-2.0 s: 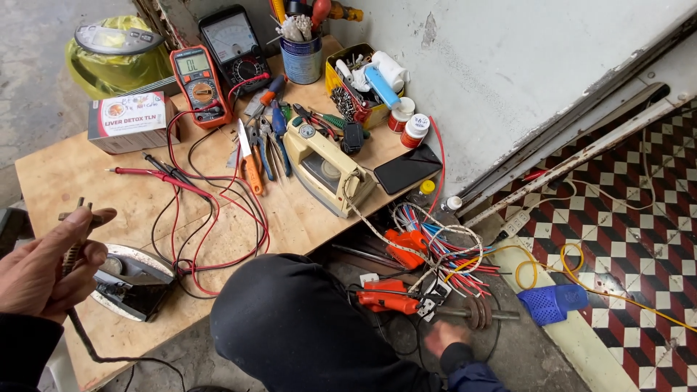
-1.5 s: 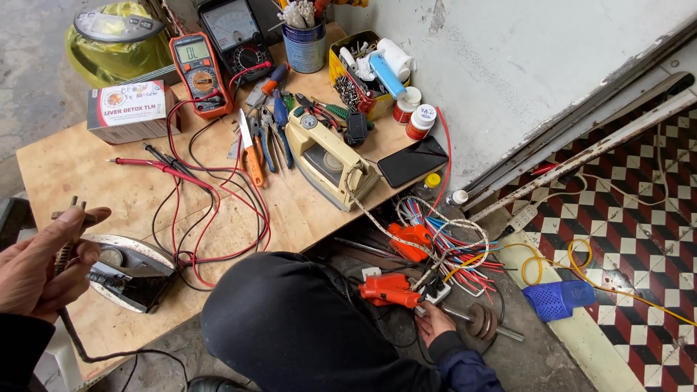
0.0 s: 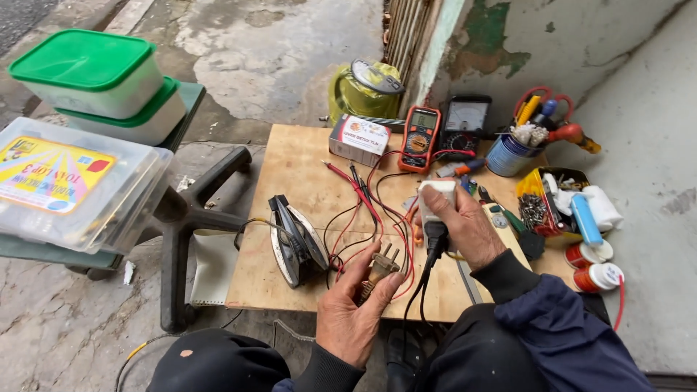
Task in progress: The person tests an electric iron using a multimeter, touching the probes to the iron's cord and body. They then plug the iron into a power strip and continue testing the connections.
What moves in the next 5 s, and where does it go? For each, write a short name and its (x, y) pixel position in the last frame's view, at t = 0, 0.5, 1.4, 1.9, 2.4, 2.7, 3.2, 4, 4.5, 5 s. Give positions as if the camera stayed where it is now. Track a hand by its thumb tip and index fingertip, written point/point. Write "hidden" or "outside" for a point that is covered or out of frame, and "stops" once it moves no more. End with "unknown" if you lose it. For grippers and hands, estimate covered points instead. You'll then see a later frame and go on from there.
brown two-pin iron plug with cord: (380, 269) (403, 248) (399, 239) (381, 247) stops
white power strip: (436, 212) (425, 223) (408, 237) (402, 247) (401, 255) stops
left hand: (397, 279)/(382, 245) (412, 246)/(397, 226) (398, 241)/(390, 231) (334, 328)/(301, 332) (285, 254)/(271, 236) (282, 254)/(270, 236) (284, 254)/(273, 234) (274, 257)/(277, 246) (275, 259)/(277, 238) (279, 255)/(273, 244)
right hand: (426, 192)/(417, 196) (428, 192)/(405, 208) (401, 216)/(390, 215) (370, 229)/(377, 238) (294, 261)/(309, 260) (283, 267)/(306, 250) (280, 275)/(302, 249) stops

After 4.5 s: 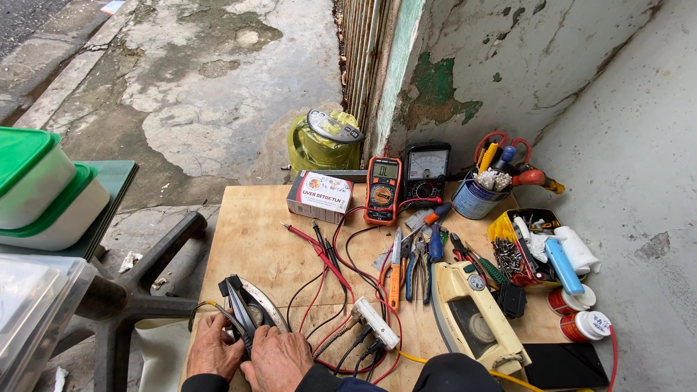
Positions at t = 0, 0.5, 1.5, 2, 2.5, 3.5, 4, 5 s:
right hand: (241, 366)/(267, 329) (242, 367)/(265, 326) (245, 363)/(266, 321) (246, 362)/(268, 324) (245, 361)/(267, 326) (245, 347)/(268, 338) (239, 355)/(263, 343) (240, 360)/(262, 344)

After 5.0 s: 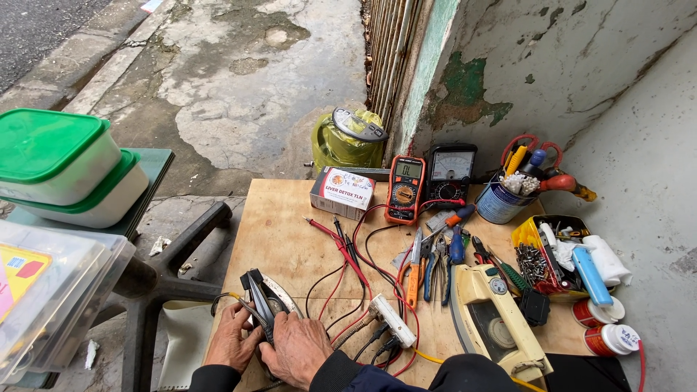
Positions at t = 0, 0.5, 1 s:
black and silver electric iron: (268, 306) (268, 306) (277, 318)
right hand: (260, 342)/(282, 330) (261, 341)/(283, 329) (286, 294)/(296, 301)

